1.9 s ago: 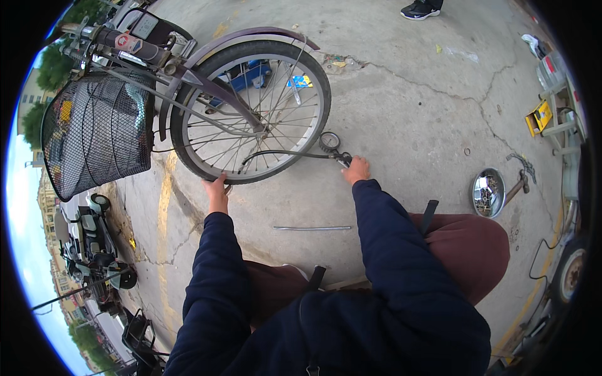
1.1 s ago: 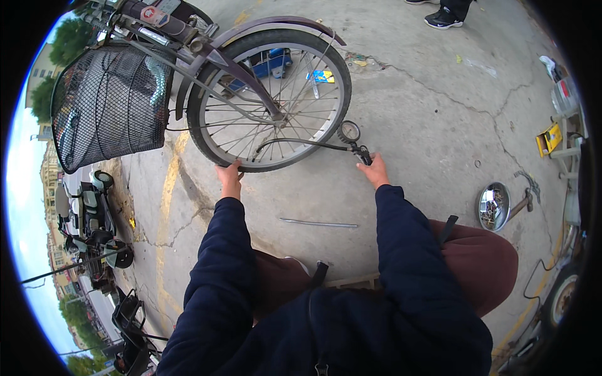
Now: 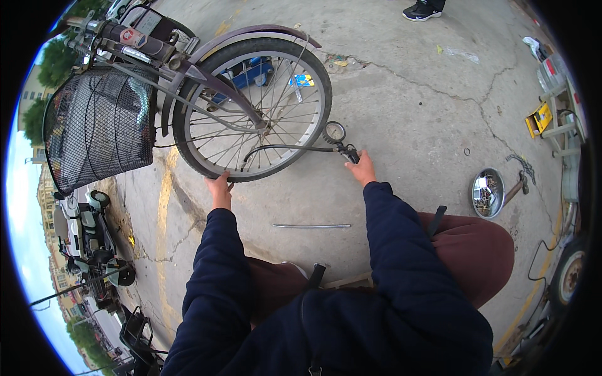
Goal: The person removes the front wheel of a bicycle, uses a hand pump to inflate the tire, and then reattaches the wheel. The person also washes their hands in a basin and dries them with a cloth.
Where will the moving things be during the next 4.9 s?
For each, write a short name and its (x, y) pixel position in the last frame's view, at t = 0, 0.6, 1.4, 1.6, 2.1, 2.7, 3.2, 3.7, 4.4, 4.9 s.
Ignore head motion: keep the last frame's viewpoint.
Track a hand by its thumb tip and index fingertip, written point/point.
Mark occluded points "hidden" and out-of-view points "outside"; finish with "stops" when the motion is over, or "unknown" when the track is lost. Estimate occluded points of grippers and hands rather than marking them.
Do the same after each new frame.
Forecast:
left hand: (229, 172)/(215, 170) (229, 172)/(215, 170) (203, 170)/(199, 162) (204, 170)/(200, 163) (202, 171)/(201, 164) (202, 170)/(201, 164) (203, 171)/(203, 165) (203, 171)/(203, 166) (204, 171)/(202, 164) (198, 165)/(193, 159)

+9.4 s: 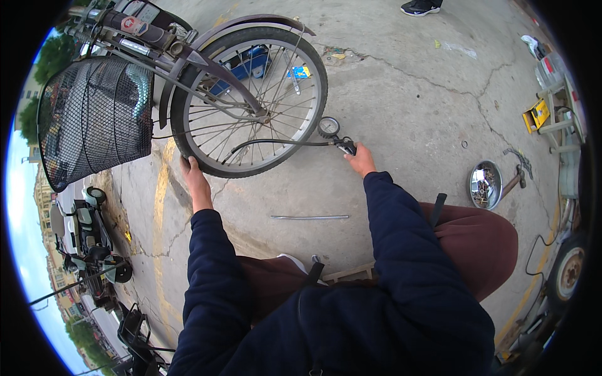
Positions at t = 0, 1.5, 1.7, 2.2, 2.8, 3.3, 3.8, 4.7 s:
left hand: (191, 156)/(186, 150) (197, 162)/(189, 156) (197, 162)/(189, 156) (198, 161)/(189, 155) (199, 151)/(191, 146) (201, 156)/(196, 156) (231, 143)/(240, 144) (231, 140)/(235, 136)

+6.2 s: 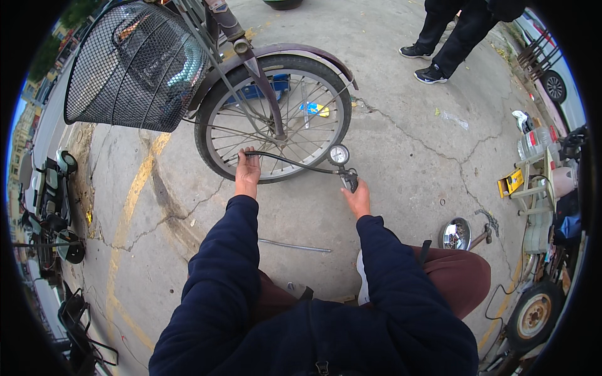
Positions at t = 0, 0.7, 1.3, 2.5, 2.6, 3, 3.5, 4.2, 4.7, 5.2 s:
tire inflator gun with pressure gauge and black hose: (342, 171) (342, 171) (342, 171) (345, 171) (349, 170) (343, 181) (429, 164) (460, 233) stops
left hand: (238, 151)/(242, 148) (238, 151)/(243, 148) (238, 151)/(243, 148) (242, 150)/(246, 147) (247, 149)/(250, 147) (250, 163)/(248, 152) (311, 190)/(316, 184) (298, 215)/(301, 214) (292, 221)/(295, 219) (292, 219)/(295, 217)
right hand: (343, 189)/(356, 180) (344, 190)/(357, 178) (344, 189)/(357, 178) (343, 188)/(358, 177) (344, 190)/(360, 179) (347, 202)/(358, 186) (444, 184)/(447, 179) (449, 244)/(449, 248) (449, 244)/(452, 248) (451, 241)/(462, 243)

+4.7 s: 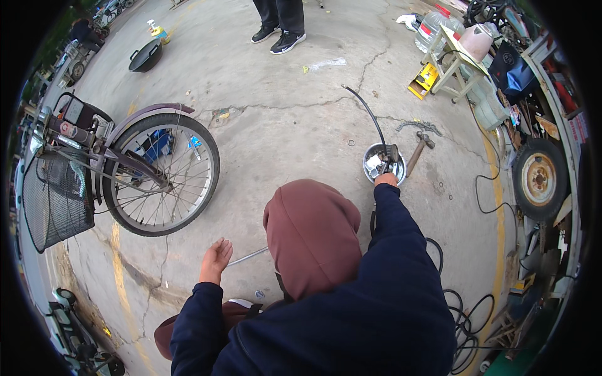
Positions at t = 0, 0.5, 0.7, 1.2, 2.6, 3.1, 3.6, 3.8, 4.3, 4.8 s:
bicycle front wheel with purple fork and wire basket: (164, 179) (164, 179) (164, 179) (164, 179) (155, 188) stops
left hand: (219, 240)/(224, 238) (219, 239)/(224, 236) (217, 240)/(223, 237) (137, 261)/(141, 262) (137, 229)/(126, 229) (137, 231)/(127, 229) (142, 236)/(133, 235) stops
right hand: (382, 175)/(390, 177) (378, 172)/(392, 167) (359, 153)/(366, 148) (298, 125)/(295, 121) (166, 221)/(165, 222) (154, 216)/(150, 217) (157, 223)/(155, 226) (157, 225)/(155, 227) (152, 224)/(159, 230) (150, 221)/(154, 226)

